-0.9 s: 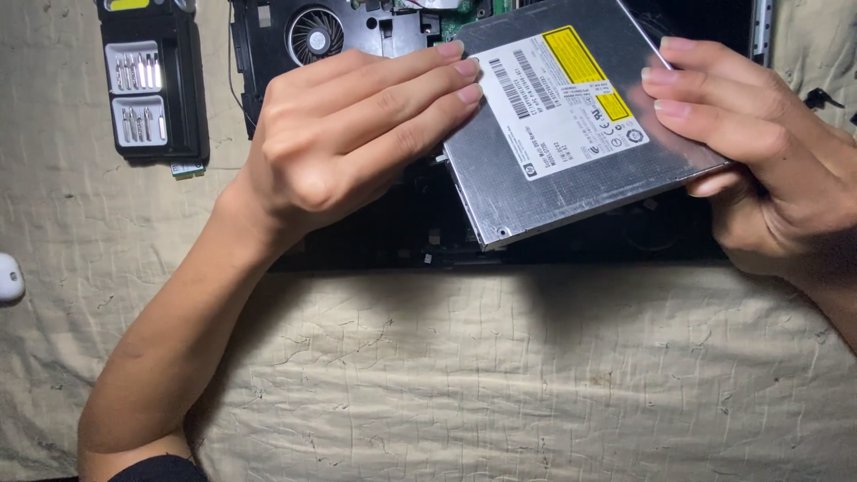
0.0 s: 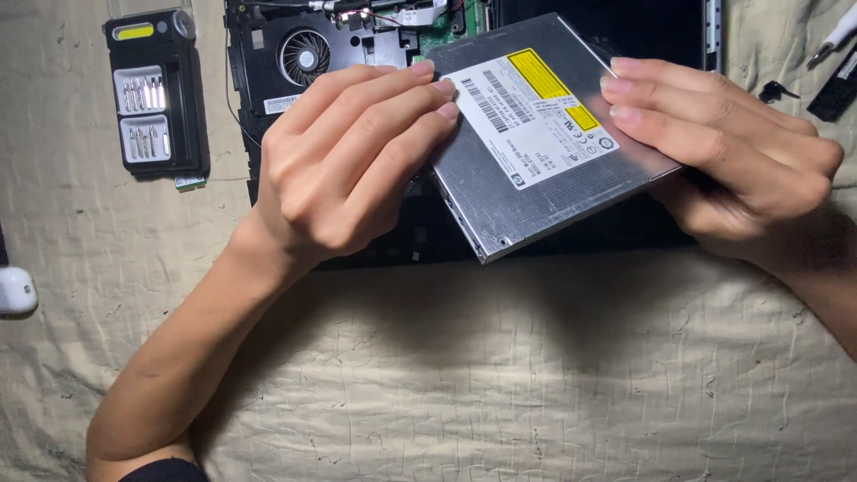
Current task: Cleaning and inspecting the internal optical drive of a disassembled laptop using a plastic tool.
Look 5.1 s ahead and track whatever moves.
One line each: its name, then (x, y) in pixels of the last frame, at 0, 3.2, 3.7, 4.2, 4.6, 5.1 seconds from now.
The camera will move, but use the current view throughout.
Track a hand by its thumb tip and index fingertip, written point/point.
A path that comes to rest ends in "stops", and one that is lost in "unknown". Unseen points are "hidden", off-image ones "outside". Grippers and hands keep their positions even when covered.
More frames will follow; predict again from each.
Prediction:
silver optical drive: (542, 134) (576, 116) (580, 143) (579, 155) (579, 152) (578, 143)
white precision screwdriver: (837, 33) (820, 102) (815, 125) (809, 149) (760, 146) (743, 143)
left hand: (422, 142)/(449, 111) (443, 165)/(484, 139) (511, 209)/(522, 184) (549, 231)/(551, 221) (547, 231)/(552, 222) (521, 226)/(544, 207)
right hand: (617, 146)/(614, 111) (817, 100)/(813, 85) unknown

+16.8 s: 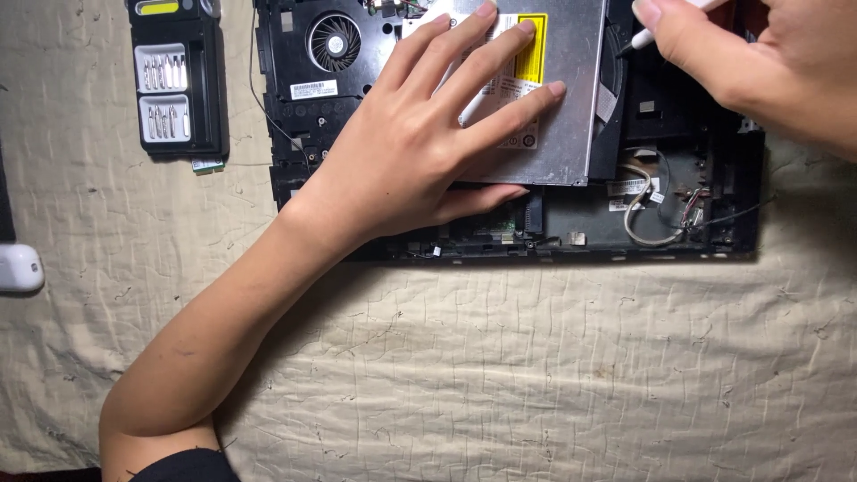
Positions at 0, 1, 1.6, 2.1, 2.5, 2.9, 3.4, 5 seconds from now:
white precision screwdriver: hidden (682, 16) (687, 8) (687, 12) (715, 1) outside outside (644, 177)
left hand: (536, 185)/(560, 89) (537, 185)/(564, 88) (540, 183)/(565, 84) (534, 185)/(562, 85) (535, 188)/(562, 85) (535, 189)/(564, 88) (537, 190)/(561, 87) outside

